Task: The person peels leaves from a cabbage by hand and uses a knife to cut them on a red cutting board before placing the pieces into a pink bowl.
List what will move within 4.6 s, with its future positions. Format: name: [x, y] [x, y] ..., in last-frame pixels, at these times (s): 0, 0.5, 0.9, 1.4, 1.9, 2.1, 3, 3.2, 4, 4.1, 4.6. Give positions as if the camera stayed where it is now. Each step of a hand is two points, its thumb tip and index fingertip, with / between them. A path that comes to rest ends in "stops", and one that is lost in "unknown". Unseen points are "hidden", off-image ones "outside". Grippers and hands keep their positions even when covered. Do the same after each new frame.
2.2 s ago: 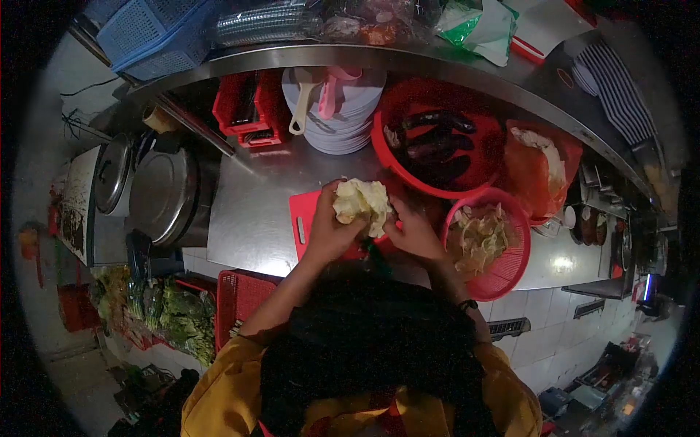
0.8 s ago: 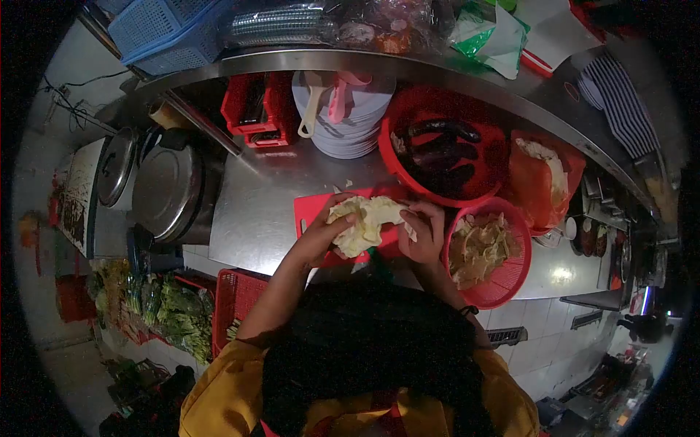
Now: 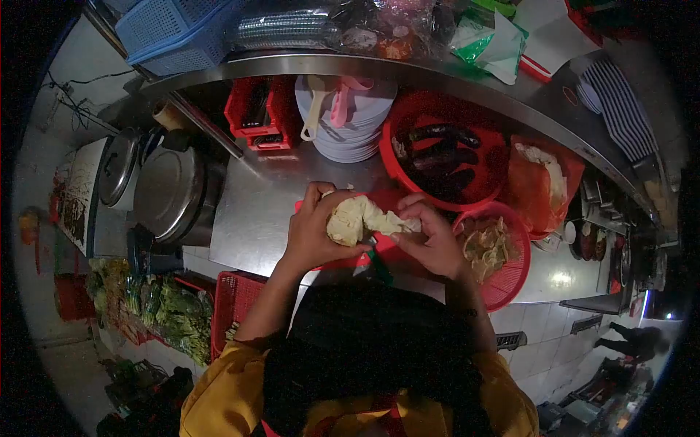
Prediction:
pale cabbage head: [349, 221] [350, 219] [349, 214] [318, 225] [313, 227] stops
green-handled knife: [370, 249] [370, 249] [370, 249] [370, 249] [370, 249] [370, 249] [385, 235] stops
cabbage leaf: [394, 223] [391, 232] [392, 245] [399, 224] [369, 220] [341, 208] [382, 230] stops
left hand: [366, 244]/[353, 191] [365, 244]/[350, 191] [358, 227]/[345, 185] [323, 227]/[306, 203] [355, 223]/[353, 215] [341, 221]/[333, 209] [375, 243]/[374, 233] stops
right hand: [395, 234]/[397, 214] [405, 237]/[408, 231] [413, 252]/[407, 253] [410, 217]/[414, 209] [375, 218]/[384, 194] [375, 225]/[383, 201] [403, 273]/[404, 265] stops

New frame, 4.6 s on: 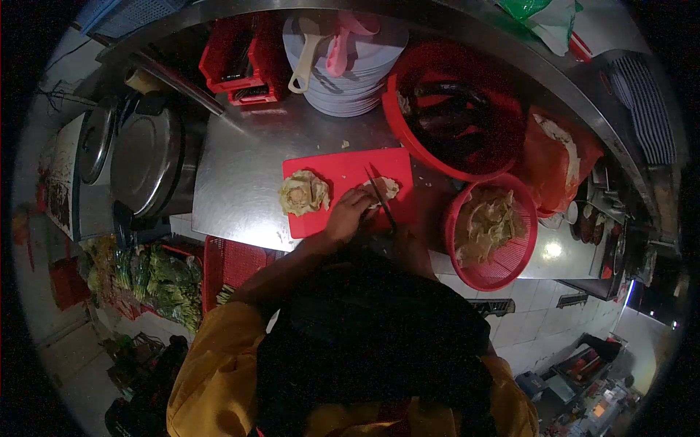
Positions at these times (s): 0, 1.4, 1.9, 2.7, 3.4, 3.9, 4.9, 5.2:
pale cabbage head: [304, 192] [304, 192] [304, 192] [304, 192] [304, 192] [310, 192] [325, 190] [339, 190]
green-handled knife: [384, 204] [371, 183] [358, 187] [385, 206] stops
cabbage leaf: [381, 190] [379, 187] [344, 193] [419, 202] [578, 159] hidden hidden hidden
left hand: [369, 209]/[374, 199] [373, 204]/[373, 191] [352, 208]/[345, 201] [392, 222]/[404, 215] [288, 173]/[281, 163] [310, 199]/[307, 186] [290, 168]/[335, 167] [306, 164]/[344, 165]
right hand: [398, 242]/[400, 230] [384, 204]/[378, 215] [369, 208]/[375, 195] [421, 200]/[427, 176] [574, 168]/[577, 163] [418, 239]/[416, 230] [355, 218]/[366, 159] [362, 209]/[362, 168]

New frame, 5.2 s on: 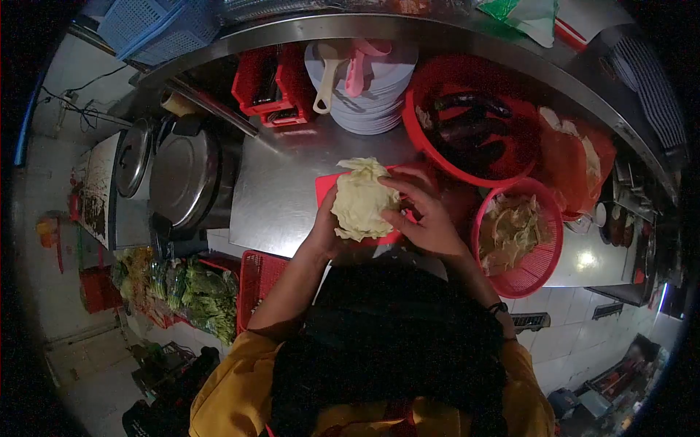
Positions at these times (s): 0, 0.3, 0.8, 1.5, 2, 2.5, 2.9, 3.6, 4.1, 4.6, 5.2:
pale cabbage head: [364, 201] [370, 195] [376, 191] [386, 193] [386, 201] [353, 183] [363, 187] [389, 181] [391, 191] [352, 206] [354, 217]
green-handled knife: [402, 210] [402, 210] [402, 210] [402, 210] [402, 210] [402, 210] [402, 210] [402, 210] [402, 210] [387, 198] [396, 227]
left hand: [333, 177]/[368, 178] [341, 197]/[358, 168] [363, 198]/[360, 167] [379, 192]/[380, 180] [376, 197]/[377, 189] [329, 178]/[345, 168] [327, 190]/[353, 167] [398, 194]/[377, 158] [398, 199]/[385, 166] [361, 202]/[337, 187] [365, 228]/[352, 200]
right hand: [383, 216]/[382, 178] [389, 217]/[388, 178] [380, 229]/[393, 181] [397, 217]/[393, 205] [393, 234]/[386, 213] [487, 212]/[485, 199] [512, 232]/[525, 210] [408, 202]/[417, 178] [411, 200]/[410, 186] [390, 231]/[398, 201] [413, 256]/[414, 238]

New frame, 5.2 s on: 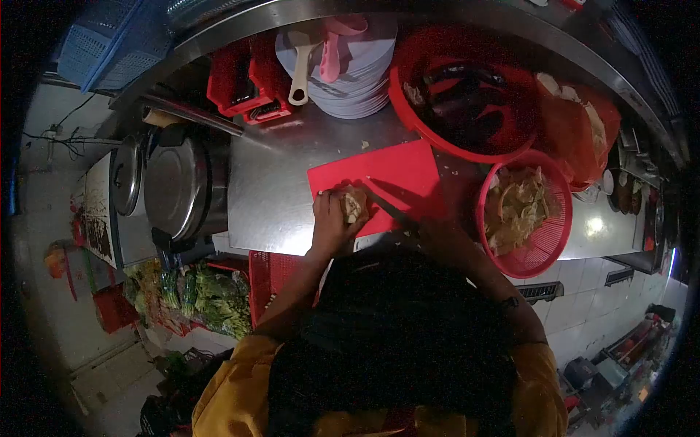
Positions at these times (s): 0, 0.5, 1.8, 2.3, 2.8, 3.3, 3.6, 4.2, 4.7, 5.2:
pale cabbage head: [351, 205] [361, 208] [355, 205] [348, 206] [374, 217] [374, 218] [371, 213] [369, 202] [371, 213] [373, 206]
green-handled knife: [395, 213] [389, 213] [437, 235] [410, 181] stops
left hand: [363, 217]/[346, 189] [371, 224]/[347, 196] [362, 219]/[339, 194] [308, 187]/[344, 177] [344, 182]/[375, 185] [358, 175]/[382, 185] [354, 170]/[379, 179] [365, 222]/[353, 155] [350, 169]/[379, 177] [352, 168]/[381, 174]
right hand: [416, 242]/[415, 222] [404, 233]/[421, 231] [422, 231]/[417, 212] [407, 187]/[400, 171] [387, 220]/[393, 196] [387, 218]/[398, 193] [392, 216]/[393, 193] [420, 219]/[415, 207] [399, 208]/[396, 187] [393, 202]/[394, 194]

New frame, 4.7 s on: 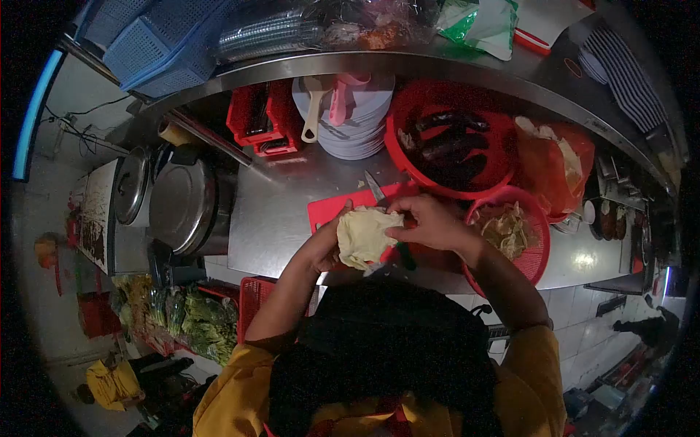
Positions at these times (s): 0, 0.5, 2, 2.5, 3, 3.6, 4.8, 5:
pale cabbage head: [365, 236] [367, 233] [328, 223] [331, 231] [323, 224] stops
green-handled knife: [387, 216] [387, 216] [387, 216] [387, 216] [387, 216] [397, 215] [380, 236] [372, 222]
cabbage leaf: hidden hidden [399, 207] [390, 200] [386, 207] [371, 221] stops
left hand: [349, 201]/[372, 210] [350, 201]/[375, 208] [307, 207]/[330, 196] [319, 204]/[332, 211] [365, 217]/[360, 202] [370, 238]/[371, 226] [374, 237]/[371, 230] [373, 242]/[371, 233]
right hand: [389, 233]/[386, 217] [384, 231]/[385, 225] [415, 207]/[408, 194] [403, 206]/[397, 194] [397, 213]/[391, 211] [409, 246]/[410, 231] [395, 267]/[398, 259] [388, 262]/[392, 255]

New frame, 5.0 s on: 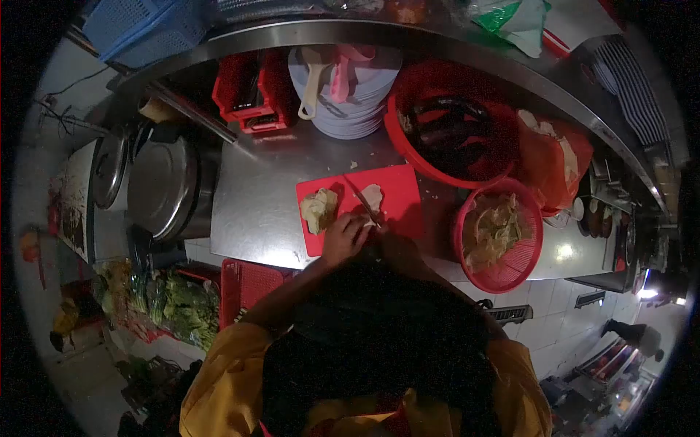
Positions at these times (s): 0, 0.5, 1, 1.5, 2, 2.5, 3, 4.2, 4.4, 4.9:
pale cabbage head: [319, 210] [319, 210] [319, 210] [322, 208] [356, 207] [378, 206] [375, 206] [379, 196] [378, 197] [370, 215]
green-handled knife: [366, 206] [382, 237] stops
cabbage leaf: [370, 201] [352, 195] [493, 187] [564, 154] hidden hidden hidden hidden hidden hidden
left hand: [367, 227]/[365, 218] [344, 206]/[342, 199] [379, 214]/[385, 197] [331, 223]/[312, 189] [354, 213]/[346, 186] [367, 213]/[365, 180] [382, 223]/[370, 170] [388, 216]/[372, 185] [382, 214]/[371, 182] [358, 189]/[358, 189]
right hand: [380, 247]/[384, 240] [379, 193]/[384, 189] [506, 200]/[513, 195] [571, 163]/[570, 154] [378, 237]/[377, 202] [395, 220]/[395, 186] [402, 220]/[400, 203] [389, 211]/[388, 189] [394, 213]/[387, 186] [396, 205]/[391, 181]

